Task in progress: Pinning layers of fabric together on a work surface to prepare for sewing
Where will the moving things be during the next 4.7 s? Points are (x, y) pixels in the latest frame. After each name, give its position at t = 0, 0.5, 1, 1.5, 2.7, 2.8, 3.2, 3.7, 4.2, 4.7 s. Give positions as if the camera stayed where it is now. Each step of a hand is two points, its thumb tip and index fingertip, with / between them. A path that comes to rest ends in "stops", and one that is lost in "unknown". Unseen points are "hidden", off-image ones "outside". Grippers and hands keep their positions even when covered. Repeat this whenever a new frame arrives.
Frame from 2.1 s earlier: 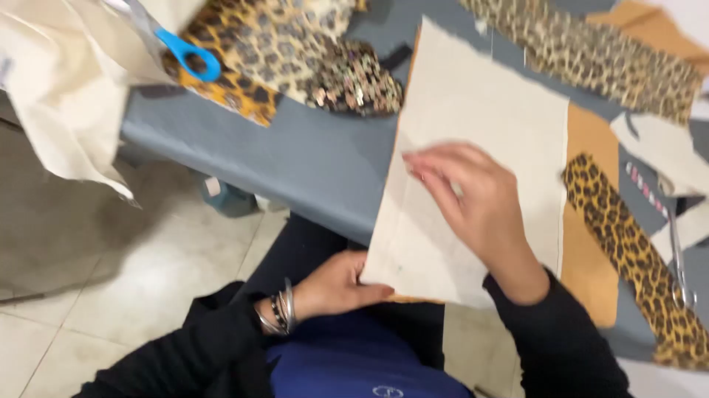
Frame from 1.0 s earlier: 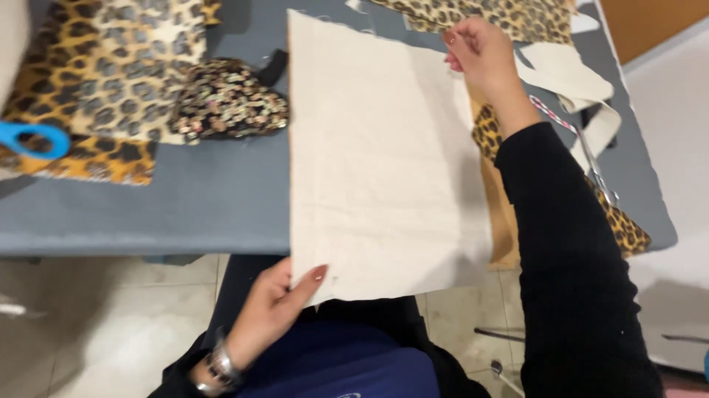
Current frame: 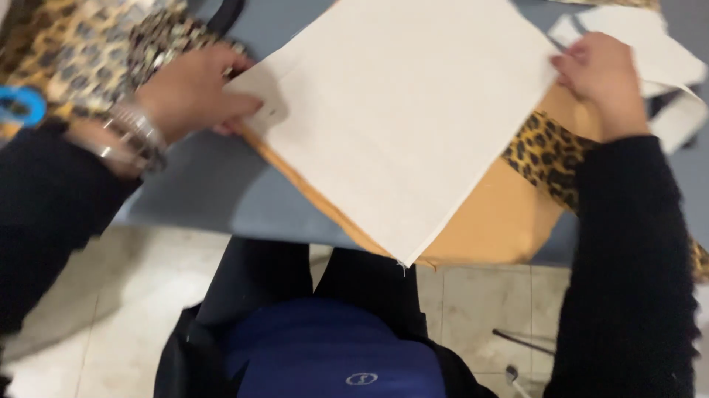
cream and orange layered fabric: (404, 116) (402, 124) (390, 111) (374, 120) stops
purple-headed pin: hidden (465, 59) (344, 147) (348, 172) (368, 193) (369, 193) (366, 195) (366, 197) (369, 200) (363, 193)
left hand: (253, 102)/(254, 81) (262, 103)/(246, 73) (323, 226)/(344, 210) (345, 261)/(339, 190) (363, 288)/(364, 207) (362, 288)/(364, 207) (358, 290)/(365, 208) (358, 289)/(365, 209) (359, 282)/(360, 210) (347, 259)/(351, 216)
right hand: (555, 59)/(563, 71) (481, 49)/(461, 47) (345, 138)/(345, 134) (354, 165)/(353, 162) (385, 174)/(377, 187) (386, 176)/(378, 187) (380, 176)/(377, 185) (376, 181)/(372, 189) (374, 191)/(373, 193) (400, 197)/(385, 187)

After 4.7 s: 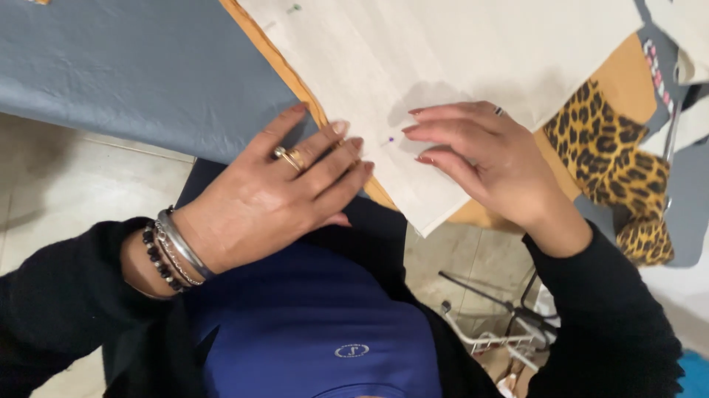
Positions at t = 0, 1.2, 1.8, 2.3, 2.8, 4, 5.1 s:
cream and orange layered fabric: (443, 55) (454, 94) (452, 21) (436, 10) (412, 86) (422, 116) (452, 69)
yellow-headed pin: hidden hidden hidden hidden hidden (494, 254) (517, 280)
left hand: (350, 215)/(367, 165) (410, 198)/(386, 220) (413, 206)/(415, 208) (415, 208)/(416, 213) (412, 205)/(408, 208) (419, 223)/(405, 208) (402, 229)/(410, 220)
right hand: (428, 151)/(415, 135) (421, 235)/(424, 229) (355, 87)/(345, 69) outside outside/(369, 13) (447, 205)/(445, 204) (472, 184)/(472, 162)

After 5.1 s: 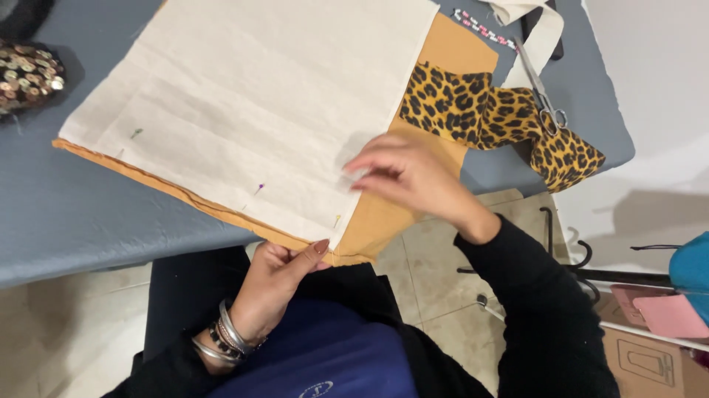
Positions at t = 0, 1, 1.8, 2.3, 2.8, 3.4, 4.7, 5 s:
cream and orange layered fabric: (282, 116) (267, 105) (326, 96) (344, 77) (319, 81) (278, 88) (308, 69) (327, 69)
left hand: (327, 249)/(333, 238) (269, 265)/(271, 250) (230, 193)/(186, 127) (358, 296)/(358, 215) (372, 308)/(402, 275) (126, 69)/(153, 51) (243, 185)/(262, 168) (244, 111)/(245, 101)
right hand: (354, 187)/(344, 171) (484, 2)/outside (456, 6)/(452, 8) outside unknown

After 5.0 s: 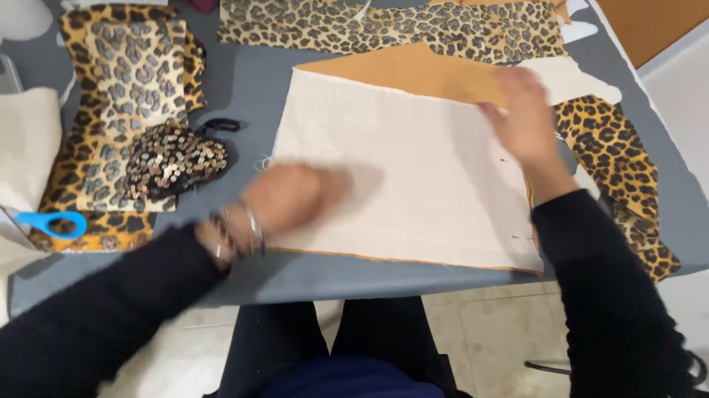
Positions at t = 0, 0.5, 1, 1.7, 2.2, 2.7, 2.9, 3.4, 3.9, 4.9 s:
cream and orange layered fabric: (410, 160) (406, 162) (447, 142) (405, 163) (417, 150) (407, 155) stops
left hand: (345, 192)/(344, 183) (340, 55)/(307, 69) (338, 43)/(366, 34) (330, 31)/(332, 4) (300, 18)/outside (401, 72)/(392, 48) (381, 62)/(376, 40) (312, 288)/(314, 229) (290, 303)/(279, 244) (308, 294)/(296, 248)
right hand: (483, 106)/(498, 71) (409, 130)/(408, 112) (402, 137)/(403, 120) (399, 150)/(399, 131) (398, 151)/(399, 129) (397, 160)/(400, 137) (395, 165)/(396, 131) (386, 165)/(381, 122) (195, 145)/(181, 140) (555, 167)/(556, 170)

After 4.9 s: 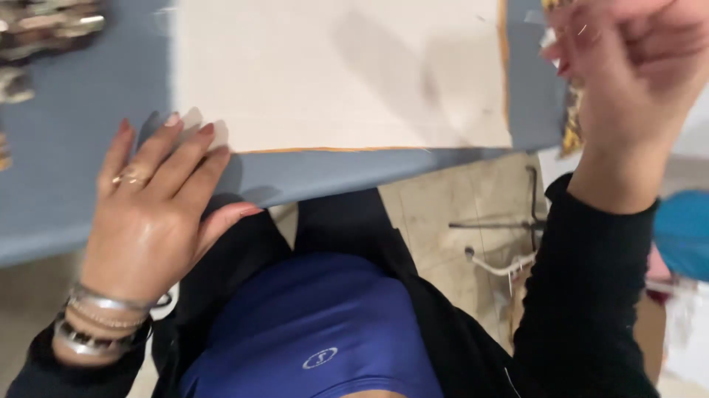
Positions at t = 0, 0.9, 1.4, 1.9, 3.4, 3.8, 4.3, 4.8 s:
cream and orange layered fabric: (343, 55) (343, 55) (343, 55) (339, 78) (382, 61) (381, 63) (379, 63) (375, 67)
pink-headed pin: (582, 30) (496, 150) (452, 149) (424, 88) (403, 115) (399, 124) (401, 124) (405, 124)
left hand: (263, 208)/(235, 151) (394, 151)/(410, 137) (402, 130)/(406, 132) (353, 142)/(355, 168) (399, 134)/(409, 167) (403, 135)/(409, 170) (406, 136)/(411, 170) (402, 139)/(408, 181)
right hand: (581, 14)/(579, 20) (506, 148)/(512, 145) (458, 142)/(451, 139) (438, 82)/(438, 83) (414, 97)/(410, 102) (415, 100)/(412, 107) (408, 110)/(410, 113) (411, 118)/(408, 113)

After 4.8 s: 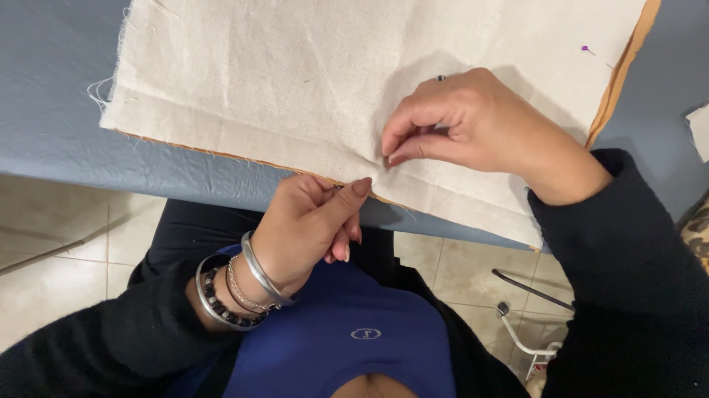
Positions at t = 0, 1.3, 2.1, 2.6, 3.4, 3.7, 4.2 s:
cream and orange layered fabric: (371, 80) outside stops
yellow leopard-print fabric strip: (684, 95) (684, 95) (684, 95) (684, 95) outside outside outside
left hand: (370, 182)/(356, 235) (174, 86)/(161, 89) (220, 106)/(238, 70) (213, 102)/(231, 67) (170, 118)/(200, 80) (175, 127)/(204, 91) (164, 107)/(178, 59)
right hand: (388, 162)/(385, 154) outside outside outside outside outside outside

